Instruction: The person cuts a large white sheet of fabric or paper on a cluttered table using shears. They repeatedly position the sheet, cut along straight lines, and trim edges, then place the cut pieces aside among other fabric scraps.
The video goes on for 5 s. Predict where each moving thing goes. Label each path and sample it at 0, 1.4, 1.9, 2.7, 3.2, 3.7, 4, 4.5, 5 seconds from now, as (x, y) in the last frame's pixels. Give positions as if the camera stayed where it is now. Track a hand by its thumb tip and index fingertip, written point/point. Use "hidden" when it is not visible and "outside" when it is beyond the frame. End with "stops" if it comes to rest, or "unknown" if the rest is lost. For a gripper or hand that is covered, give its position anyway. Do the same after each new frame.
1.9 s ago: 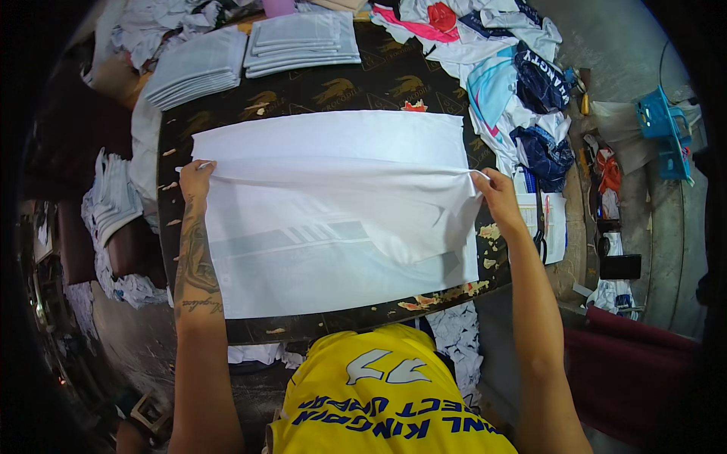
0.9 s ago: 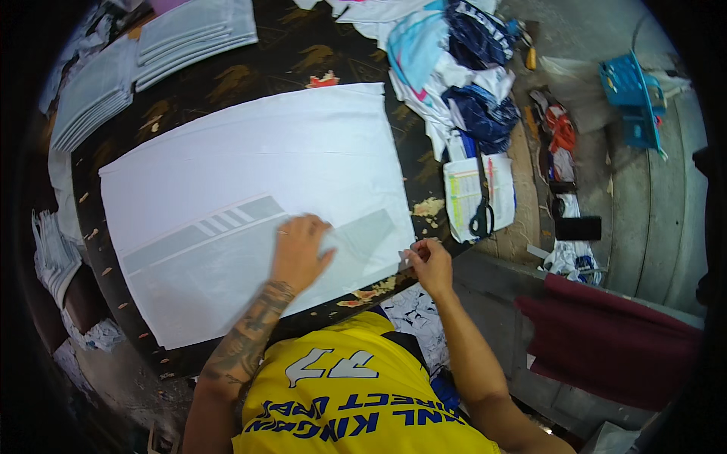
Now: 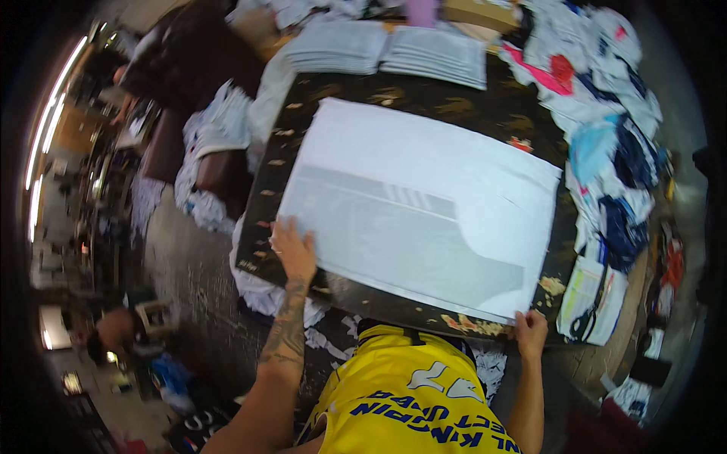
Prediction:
white fabric panel with faint striped print: (415, 213) (429, 210) (449, 227) (428, 209) (416, 206) (417, 206) (423, 203) (433, 210) (433, 210)
large shears with dark green handles: (593, 304) (593, 304) (593, 304) (593, 304) (593, 304) (593, 304) (593, 304) (595, 293) (510, 398)
left hand: (309, 234)/(291, 217) (464, 252)/(472, 230) (524, 216)/(527, 215) (379, 290)/(380, 283) (286, 239)/(280, 242) (285, 241)/(279, 238) (323, 242)/(305, 215) (439, 275)/(450, 253) (484, 285)/(485, 281)
right hand: (519, 312)/(522, 323) (515, 317)/(522, 310) (510, 324)/(512, 332) (518, 318)/(519, 328) (472, 295)/(466, 306) (483, 298)/(480, 311) (533, 293)/(536, 301) (575, 319)/(589, 312) (484, 411)/(492, 412)

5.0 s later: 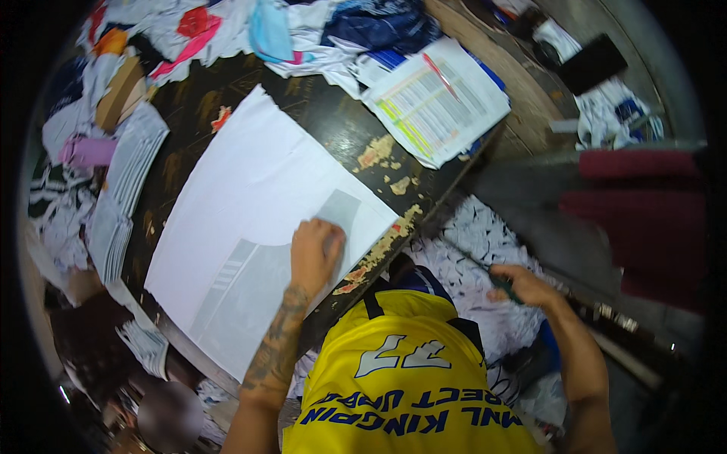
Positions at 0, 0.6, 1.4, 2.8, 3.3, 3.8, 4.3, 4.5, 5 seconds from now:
white fabric panel with faint striped print: (261, 233) (264, 237) (267, 242) (268, 239) (279, 249) (292, 245) (294, 243) (287, 248) (273, 260)
large shears with dark green handles: (488, 270) (402, 268) (355, 283) (407, 214) (369, 156) (365, 157) (353, 179) (354, 194) (339, 248)
left hand: (338, 238)/(336, 234) (341, 265)/(346, 258) (330, 264)/(343, 258) (339, 237)/(343, 219) (392, 225)/(370, 208) (394, 223)/(370, 206) (395, 220)/(369, 206) (392, 224)/(369, 209) (350, 306)/(349, 293)
right hand: (484, 300)/(496, 286) (401, 310)/(421, 296) (327, 318)/(346, 326) (445, 246)/(470, 239) (419, 145)/(417, 119) (414, 145)/(408, 118) (403, 174)/(401, 140) (409, 194)/(408, 161) (384, 281)/(409, 249)

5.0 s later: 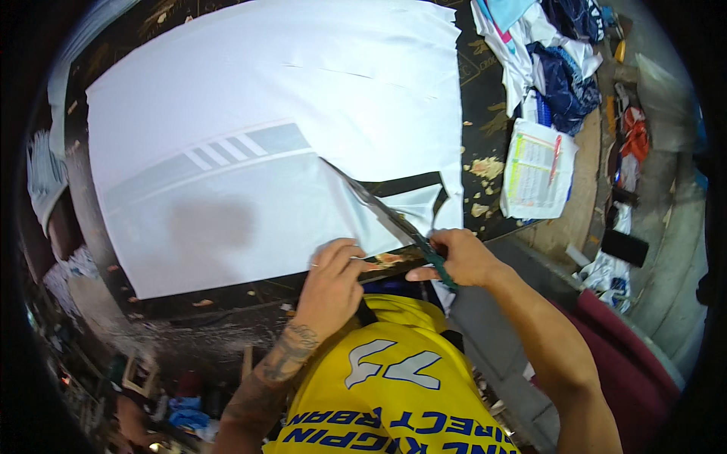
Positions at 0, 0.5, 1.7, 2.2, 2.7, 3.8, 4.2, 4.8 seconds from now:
white fabric panel with faint striped print: (273, 165) (258, 167) (231, 182) (228, 187) (228, 188) (220, 203) (234, 206) (274, 221)
large shears with dark green handles: (398, 221) (359, 209) (330, 115) (261, 119) (206, 135) (435, 104) (405, 322) (369, 298)
left hand: (352, 282)/(361, 269) (351, 286)/(364, 267) (325, 204)/(313, 171) (344, 204)/(327, 170) (342, 200)/(325, 167) (309, 194)/(302, 158) (370, 217)/(396, 199) (374, 203)/(393, 182)
right hand: (412, 280)/(441, 262) (356, 276)/(381, 264) (379, 152)/(411, 112) (304, 152)/(336, 109) (234, 165)/(268, 116) (440, 147)/(451, 167) (383, 359)/(391, 364) (340, 325)/(335, 330)

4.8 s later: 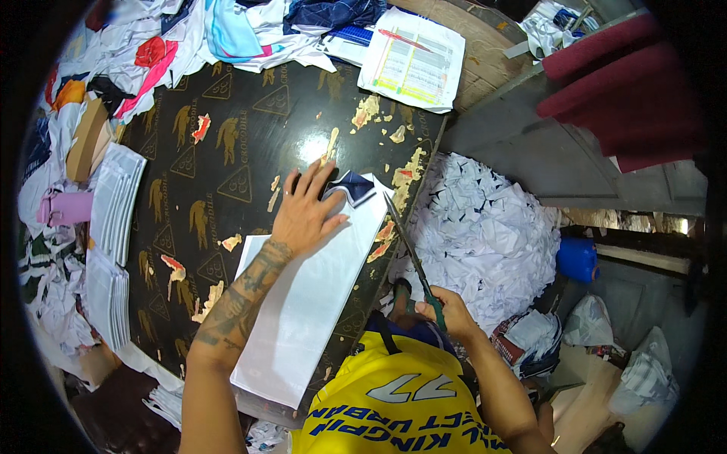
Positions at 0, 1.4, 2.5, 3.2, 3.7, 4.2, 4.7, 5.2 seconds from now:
white fabric panel with faint striped print: (307, 289) (300, 272) (310, 283) (308, 276) (299, 286) (301, 293) (294, 293) (297, 288)
large shears with dark green handles: (417, 267) (394, 287) (376, 273) (370, 241) (408, 134) (389, 112) stops
left hand: (343, 218)/(339, 194) (357, 249)/(355, 246) (325, 254)/(326, 239) (327, 257)/(330, 241) (413, 202)/(403, 194) (253, 264)/(239, 264) (271, 288)/(267, 292) (264, 267)/(250, 270)
right hand: (415, 304)/(422, 310) (388, 336)/(396, 328) (357, 308)/(371, 315) (346, 273)/(363, 290) (437, 162)/(447, 146) (360, 165)/(349, 154) (371, 174)/(367, 168) (370, 188)/(363, 174)

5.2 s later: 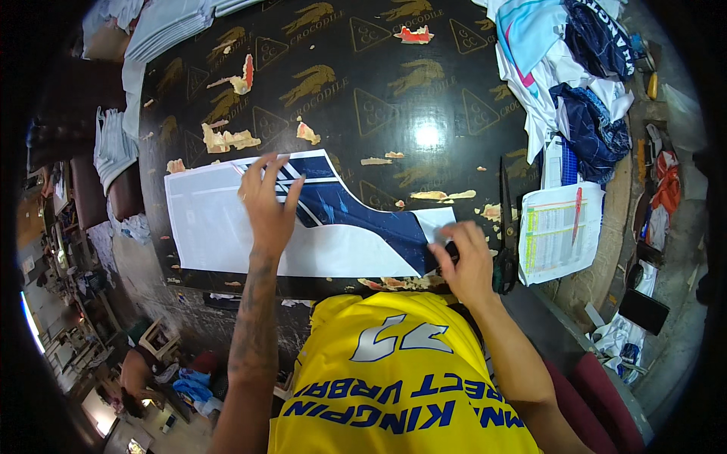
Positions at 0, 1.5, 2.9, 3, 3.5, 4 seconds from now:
left hand: (301, 178)/(290, 165) (316, 173)/(310, 162) (319, 159)/(310, 155) (320, 160)/(311, 155) (297, 220)/(290, 209) (316, 211)/(308, 180)
right hand: (431, 249)/(441, 236) (445, 234)/(451, 231) (444, 239)/(446, 223) (427, 258)/(432, 244) (440, 234)/(444, 231) (423, 255)/(428, 252)

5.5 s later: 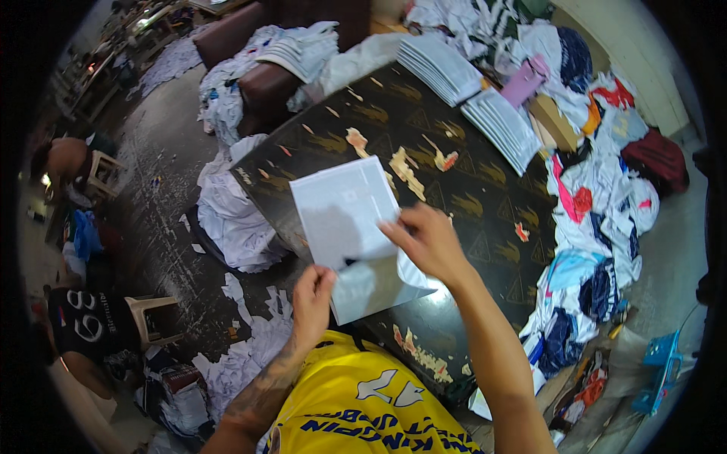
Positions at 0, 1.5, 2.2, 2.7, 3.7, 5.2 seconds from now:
white fabric panel with faint striped print: (358, 238) (517, 110) (505, 124) stops
white fabric sheet with navy jersey print: (557, 57) (557, 57) (558, 62) (675, 134) (303, 228) (389, 232)
left hand: (334, 274)/(332, 277) (486, 89)/(482, 77) (434, 150)/(427, 123) (504, 120)/(480, 92) (205, 269)/(211, 252) (385, 98)/(382, 71)
right hand: (387, 233)/(402, 238) (542, 140)/(549, 142) (558, 103)/(568, 103) unknown

